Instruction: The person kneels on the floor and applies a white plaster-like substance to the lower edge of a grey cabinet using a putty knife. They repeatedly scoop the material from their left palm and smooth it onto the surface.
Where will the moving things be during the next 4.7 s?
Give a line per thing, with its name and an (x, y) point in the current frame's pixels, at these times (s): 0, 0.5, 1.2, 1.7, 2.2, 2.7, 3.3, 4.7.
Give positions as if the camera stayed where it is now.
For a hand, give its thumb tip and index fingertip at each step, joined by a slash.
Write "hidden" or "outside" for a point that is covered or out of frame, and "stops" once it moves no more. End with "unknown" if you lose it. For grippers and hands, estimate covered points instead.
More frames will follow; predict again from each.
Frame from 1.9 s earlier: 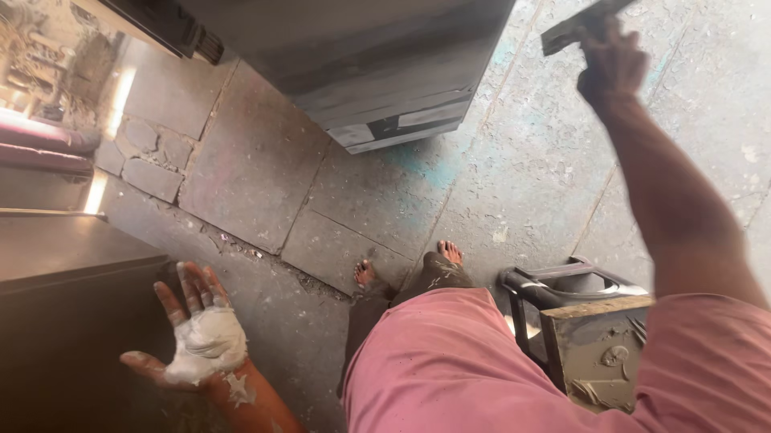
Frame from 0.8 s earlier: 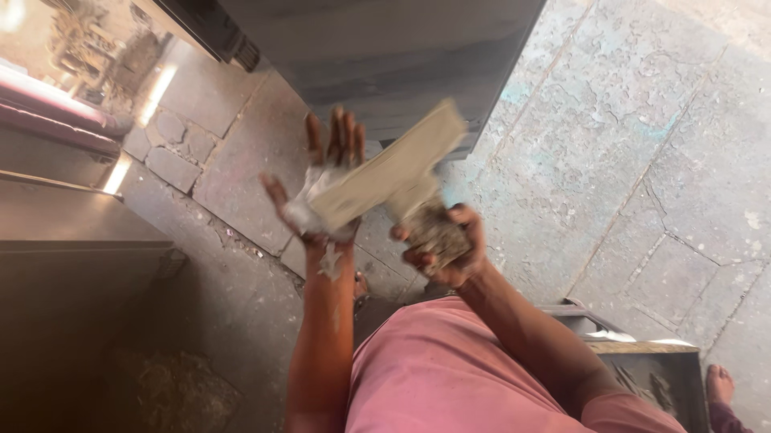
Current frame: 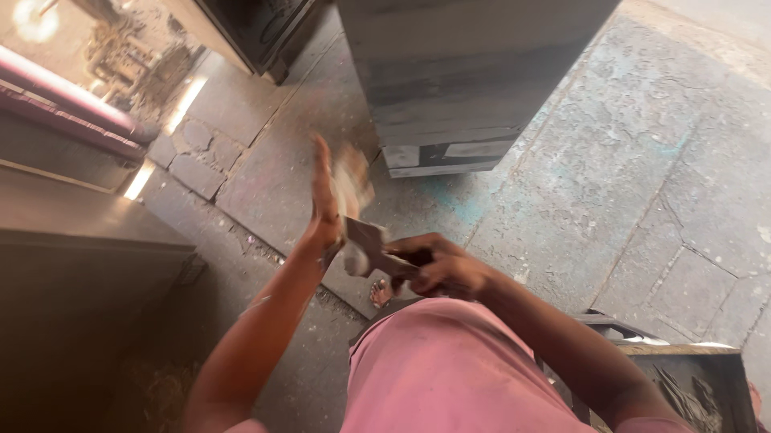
wide metal putty knife: (373, 250) (352, 218) (449, 218) (625, 84) (539, 117) (371, 269) (248, 265) hidden
left hand: (315, 142)/(346, 141) (272, 224)/(280, 137) (363, 99)/(400, 97) (342, 168)/(369, 164) (328, 199)/(355, 184) (306, 184)/(348, 177) (112, 283)/(127, 201) (129, 306)/(184, 267)
right hand: (427, 287)/(377, 249) (374, 274)/(352, 227) (487, 260)/(458, 216) (623, 124)/(602, 99) (555, 156)/(539, 114) (424, 289)/(373, 266) (274, 306)/(245, 249) (334, 5)/outside

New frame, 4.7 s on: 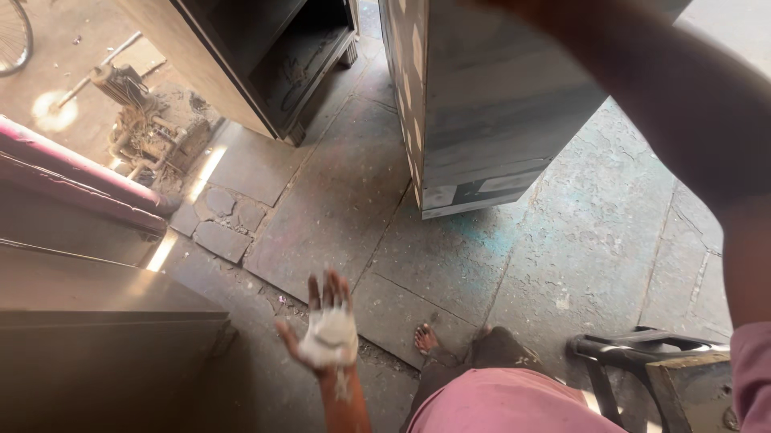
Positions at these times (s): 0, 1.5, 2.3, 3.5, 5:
wide metal putty knife: hidden (542, 178) (458, 157) (434, 206) (472, 222)
left hand: (274, 322)/(314, 279) (382, 181)/(390, 179) (323, 275)/(330, 276) (354, 215)/(368, 186) (457, 207)/(460, 223)
right hand: (453, 20)/outside (532, 193)/(535, 186) (443, 163)/(473, 153) (444, 219)/(427, 210) (489, 237)/(474, 228)

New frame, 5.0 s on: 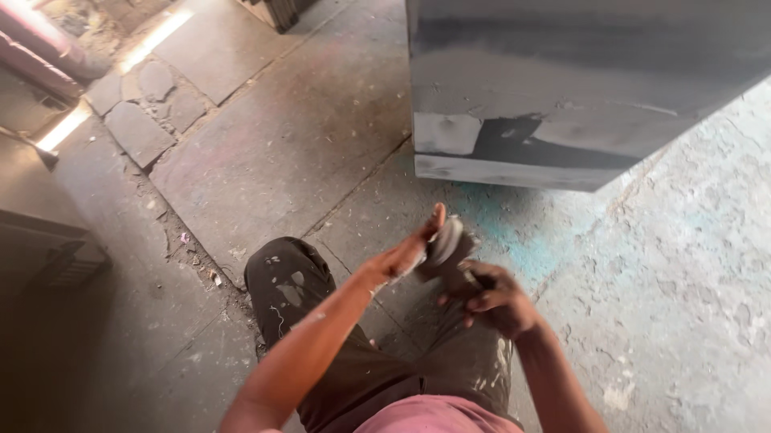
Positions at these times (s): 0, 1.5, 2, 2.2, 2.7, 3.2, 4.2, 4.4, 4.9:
wide metal putty knife: (451, 256) (393, 276) (666, 155) (630, 164) (426, 108) (312, 189) (370, 68) (383, 39) (462, 138)
left hand: (430, 210)/(435, 245) (384, 183)/(410, 214) (275, 151)/(324, 159) (212, 180)/(263, 181) (150, 256)/(201, 241) (281, 175)/(278, 137) (199, 188)/(254, 137) (196, 149)/(261, 89) (193, 171)/(224, 109)
right hand: (474, 307)/(450, 270) (414, 317)/(403, 283) (639, 178)/(672, 153) (595, 160)/(655, 151) (383, 107)/(443, 118) (322, 239)/(316, 188) (436, 88)/(443, 42) (408, 115)/(412, 90) (475, 189)/(446, 153)

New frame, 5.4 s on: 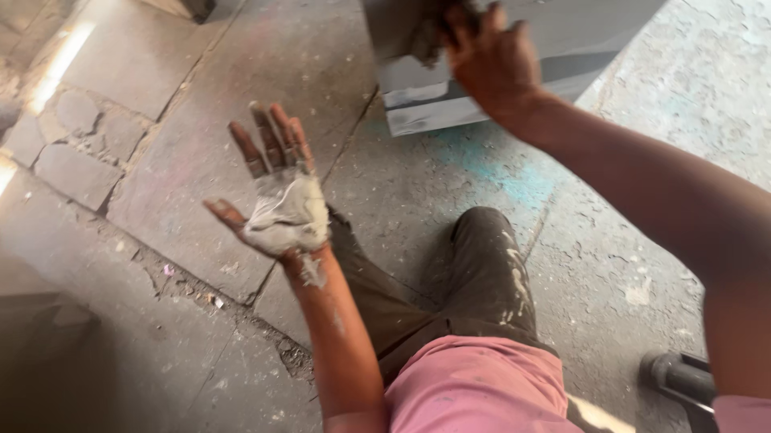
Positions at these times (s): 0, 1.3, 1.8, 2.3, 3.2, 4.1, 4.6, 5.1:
wide metal putty knife: (436, 24) (455, 262) (409, 211) (440, 205) (615, 77) (493, 164) (412, 222) (479, 111)
left hand: (197, 200)/(228, 122) (393, 149)/(386, 136) (348, 235)/(340, 96) (415, 166)/(432, 159) (258, 211)/(283, 201) (93, 390)/(128, 315) (367, 205)/(364, 146) (313, 183)/(354, 146)
right hand: (477, 66)/(449, 27) (506, 300)/(464, 270) (432, 277)/(411, 219) (466, 244)/(445, 213) (584, 93)/(635, 66) unknown

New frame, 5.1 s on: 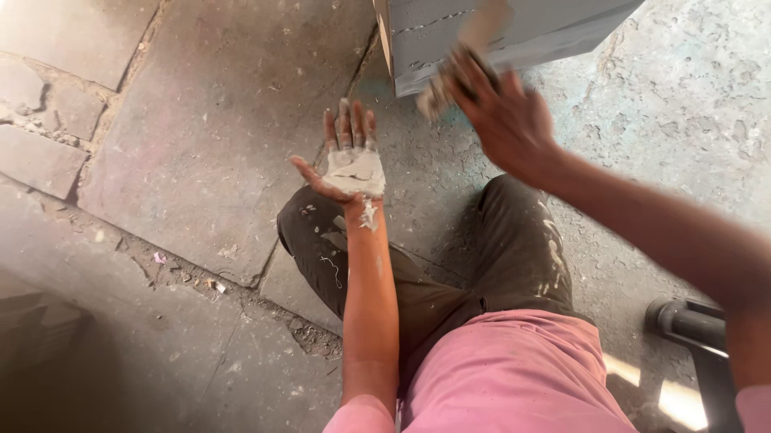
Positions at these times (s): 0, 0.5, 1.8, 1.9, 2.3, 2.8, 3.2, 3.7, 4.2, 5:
wide metal putty knife: (465, 60) (494, 18) (504, 234) (517, 189) (427, 229) (459, 232) (573, 158) (612, 36) (435, 66) (368, 186)
left hand: (291, 158)/(331, 110) (320, 148)/(350, 121) (448, 155)/(413, 86) (437, 161)/(409, 80) (332, 221)/(346, 109) (451, 170)/(458, 191) (364, 128)/(382, 129) (308, 149)/(322, 148) (285, 173)/(300, 163) (312, 203)/(303, 131)
right hand: (491, 115)/(451, 84) (538, 39)/(525, 12) (540, 293)/(498, 238) (542, 283)/(515, 203) (447, 278)/(428, 216) (477, 276)/(457, 234) (572, 205)/(558, 182) (573, 54)/(627, 19) (402, 83)/(454, 66) (403, 246)/(379, 190)

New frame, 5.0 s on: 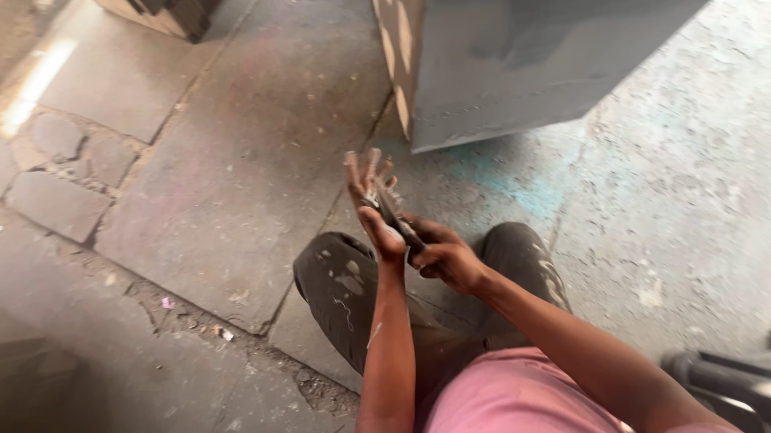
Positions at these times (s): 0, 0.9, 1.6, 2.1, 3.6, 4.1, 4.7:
wide metal putty knife: (393, 214) (448, 95) (606, 155) (498, 259) (572, 92) outside outside
left hand: (353, 212)/(346, 163) (316, 215)/(348, 188) (362, 212)/(382, 205) (486, 175)/(485, 206) (377, 183)/(403, 170) (377, 199)/(401, 183) (340, 223)/(366, 216)
right hand: (423, 266)/(401, 221) (485, 134)/(460, 114) (605, 186)/(593, 156) (545, 300)/(501, 263) (621, 127)/(571, 109) outside outside

